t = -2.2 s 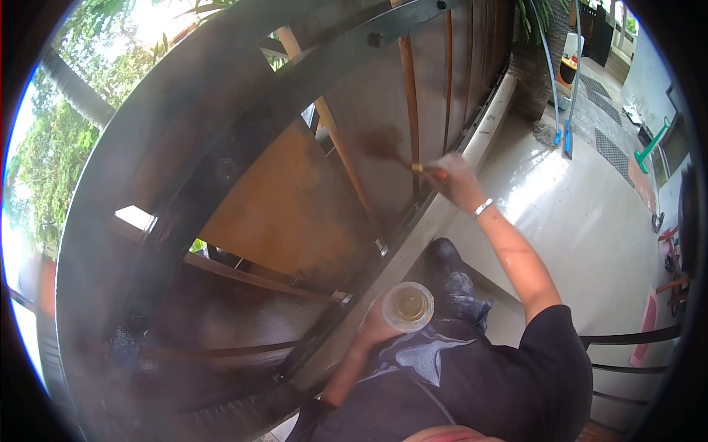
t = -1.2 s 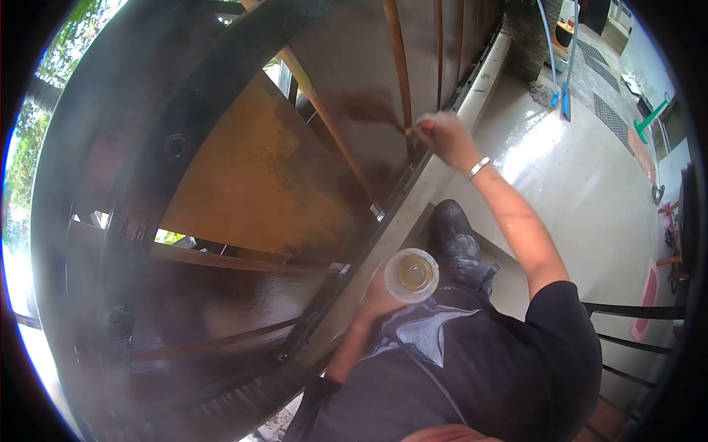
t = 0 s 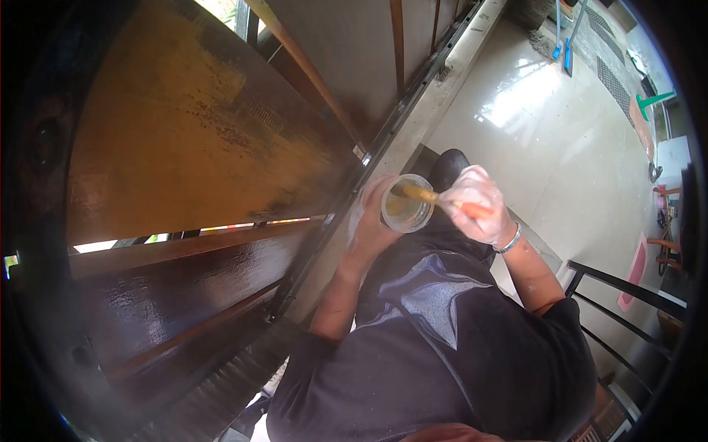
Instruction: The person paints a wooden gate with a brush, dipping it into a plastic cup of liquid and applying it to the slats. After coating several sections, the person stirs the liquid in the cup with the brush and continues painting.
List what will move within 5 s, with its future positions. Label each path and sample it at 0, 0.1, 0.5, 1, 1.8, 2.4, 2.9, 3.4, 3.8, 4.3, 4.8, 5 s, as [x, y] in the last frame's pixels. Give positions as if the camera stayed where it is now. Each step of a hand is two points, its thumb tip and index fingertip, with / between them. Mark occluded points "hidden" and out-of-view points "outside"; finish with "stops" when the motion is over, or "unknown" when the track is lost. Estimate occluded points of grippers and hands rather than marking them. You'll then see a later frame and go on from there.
paintbrush with orange-tipped handle: [441, 200] [447, 186] [451, 183] [502, 108] [490, 52] [472, 60] [456, 58] [463, 13] [457, 44] [463, 3] outside outside
clear plastic cup: [407, 203] [405, 201] [411, 195] [434, 133] [451, 72] [429, 86] [441, 84] [451, 98] [465, 93] [470, 101] stops
left hand: [415, 221]/[396, 179] [416, 222]/[395, 179] [423, 217]/[399, 176] [457, 160]/[430, 111] [484, 96]/[436, 55] [416, 67]/[416, 84] [465, 111]/[435, 67] [472, 125]/[448, 82] [487, 120]/[461, 75] [486, 117]/[457, 88] [483, 120]/[461, 79] [487, 126]/[464, 82]
right hand: [447, 206]/[447, 195] [463, 181]/[457, 178] [469, 175]/[459, 182] [526, 123]/[516, 131] [514, 59]/[504, 58] [489, 67]/[482, 64] [470, 62]/[464, 61] [477, 20]/[468, 16] [465, 48]/[460, 47] [473, 8]/[463, 4] outside outside

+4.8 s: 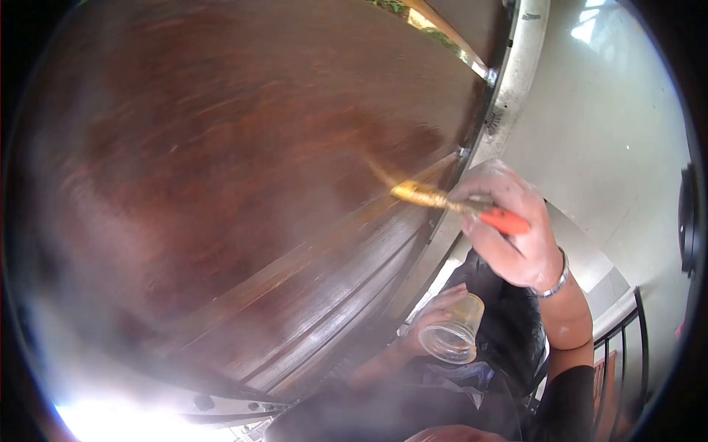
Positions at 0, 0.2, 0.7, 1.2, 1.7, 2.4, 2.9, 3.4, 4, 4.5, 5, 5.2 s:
paintbrush with orange-tipped handle: [456, 206] [413, 295] [466, 195] outside [348, 319] outside outside outside outside outside outside outside
clear plastic cup: [452, 330] [450, 336] [446, 343] [441, 349] [434, 363] [408, 391] [406, 405] [411, 416] [406, 408] [430, 415] [448, 433] [454, 429]
left hand: [459, 348]/[453, 306] [458, 355]/[452, 315] [457, 360]/[444, 329] [424, 404]/[413, 381] [444, 377]/[433, 354] [424, 399]/[401, 383] [422, 415]/[398, 395] [424, 426]/[404, 402] [419, 420]/[394, 392] [440, 414]/[400, 406] [452, 426]/[426, 434] [453, 421]/[427, 426]
right hand: [469, 223]/[460, 199] [449, 335]/[426, 283] [485, 202]/[476, 192] outside/[301, 419] [386, 344]/[368, 320] outside outside outside outside outside outside outside

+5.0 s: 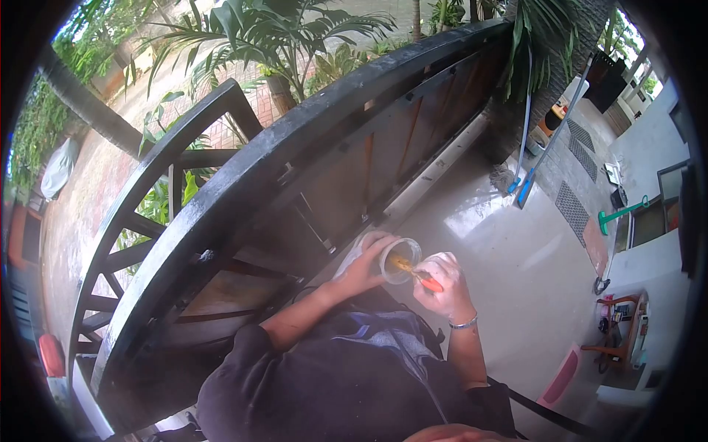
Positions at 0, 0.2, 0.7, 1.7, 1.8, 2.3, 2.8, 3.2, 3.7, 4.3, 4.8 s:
paintbrush with orange-tipped handle: [416, 273] [428, 271] [466, 207] [451, 150] [452, 150] [460, 149] [456, 152] [450, 132] [440, 162] [435, 151] [441, 158]
clear plastic cup: [399, 260] [402, 255] [388, 231] [392, 243] [391, 243] [398, 237] [402, 236] [401, 238] [401, 246] [393, 265] [374, 267]
left hand: [394, 276]/[396, 237] [393, 273]/[395, 233] [393, 253]/[384, 214] [400, 257]/[400, 232] [398, 256]/[397, 231] [405, 253]/[402, 222] [409, 250]/[407, 221] [411, 252]/[406, 226] [408, 263]/[407, 231] [400, 279]/[400, 249] [383, 280]/[382, 252]
right hand: [419, 281]/[420, 270] [433, 276]/[434, 268] [493, 226]/[483, 216] [467, 162]/[457, 155] [469, 163]/[459, 156] [476, 162]/[466, 154] [471, 166]/[465, 160] [467, 145]/[456, 138] [448, 162]/[442, 164] [449, 159]/[440, 155] [449, 156]/[441, 156]

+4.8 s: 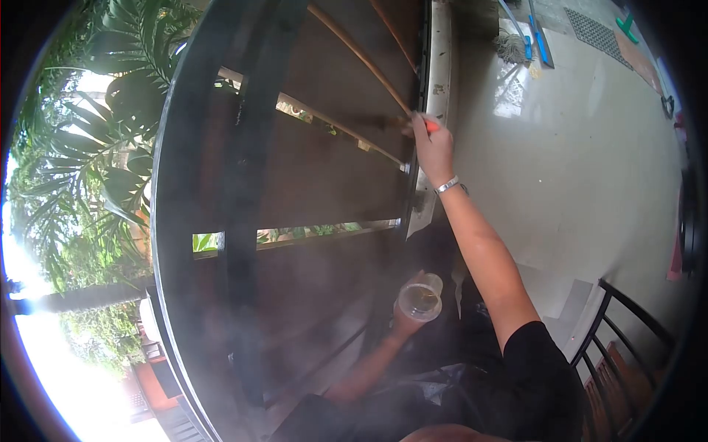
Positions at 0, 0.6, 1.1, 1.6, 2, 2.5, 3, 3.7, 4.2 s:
paintbrush with orange-tipped handle: [412, 125] [427, 129] [400, 45] [364, 72] [376, 64] [403, 82] [424, 120] [403, 79] [362, 86]
right hand: [417, 116]/[411, 121] [437, 126]/[430, 129] [425, 40]/[408, 41] [399, 61]/[380, 66] [402, 61]/[387, 63] [425, 73]/[407, 79] [443, 114]/[432, 119] [424, 73]/[409, 76] [390, 82]/[375, 88]

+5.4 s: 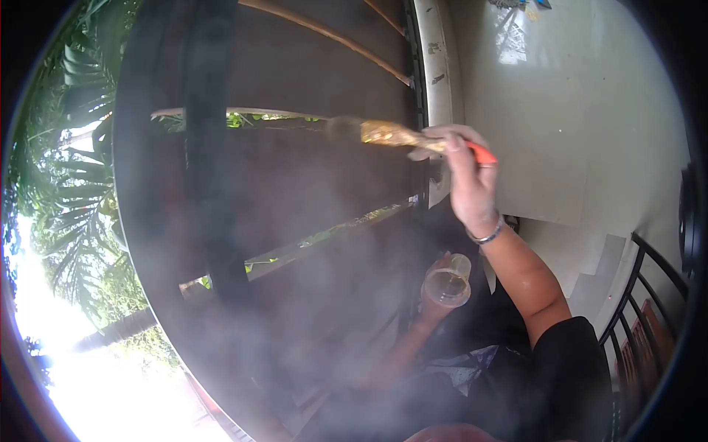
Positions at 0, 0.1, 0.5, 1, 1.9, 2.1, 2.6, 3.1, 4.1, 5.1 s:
paintbrush with orange-tipped handle: [418, 139] [445, 132] [455, 127] [428, 137] [418, 129] [377, 129] [414, 144] [389, 139] [230, 198] [387, 253]
clear plastic cup: [448, 283] [449, 284] [448, 281] [445, 261] [445, 255] [445, 256] [447, 275] [448, 283] [438, 293] [444, 270]
left hand: [467, 289]/[445, 258] [468, 290]/[444, 260] [471, 290]/[443, 261] [473, 274]/[436, 241] [473, 269]/[434, 233] [474, 270]/[436, 234] [471, 286]/[439, 255] [466, 285]/[440, 260] [455, 306]/[429, 277] [465, 287]/[446, 253]
right hand: [447, 137]/[428, 131] [473, 134]/[462, 125] [474, 136]/[468, 125] [443, 135]/[436, 130] [429, 123]/[420, 128] [397, 121]/[381, 127] [421, 132]/[417, 141] [426, 146]/[405, 130] [245, 225]/[231, 177] [399, 259]/[388, 244]

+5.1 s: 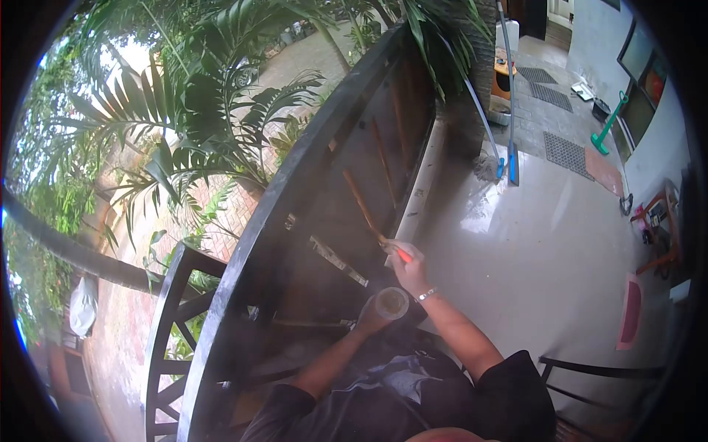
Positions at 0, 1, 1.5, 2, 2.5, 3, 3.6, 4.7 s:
paintbrush with orange-tipped handle: [389, 246] [472, 342] [466, 311] [474, 329] [469, 304] [496, 288] [528, 93] [517, 60]
clear plastic cup: [391, 303] [391, 296] [391, 298] [391, 303] [418, 283] [442, 247] [449, 117] [484, 89]
left hand: [401, 316]/[394, 294] [397, 308]/[387, 286] [401, 311]/[390, 288] [402, 315]/[393, 294] [429, 296]/[421, 274] [448, 259]/[440, 237] [462, 130]/[449, 112] [498, 101]/[478, 82]
right hand: [393, 251]/[392, 242] [472, 337]/[469, 342] [466, 307]/[467, 309] [476, 323]/[473, 329] [472, 300]/[472, 302] [504, 289]/[499, 289] [541, 97]/[532, 97] [522, 66]/[520, 57]

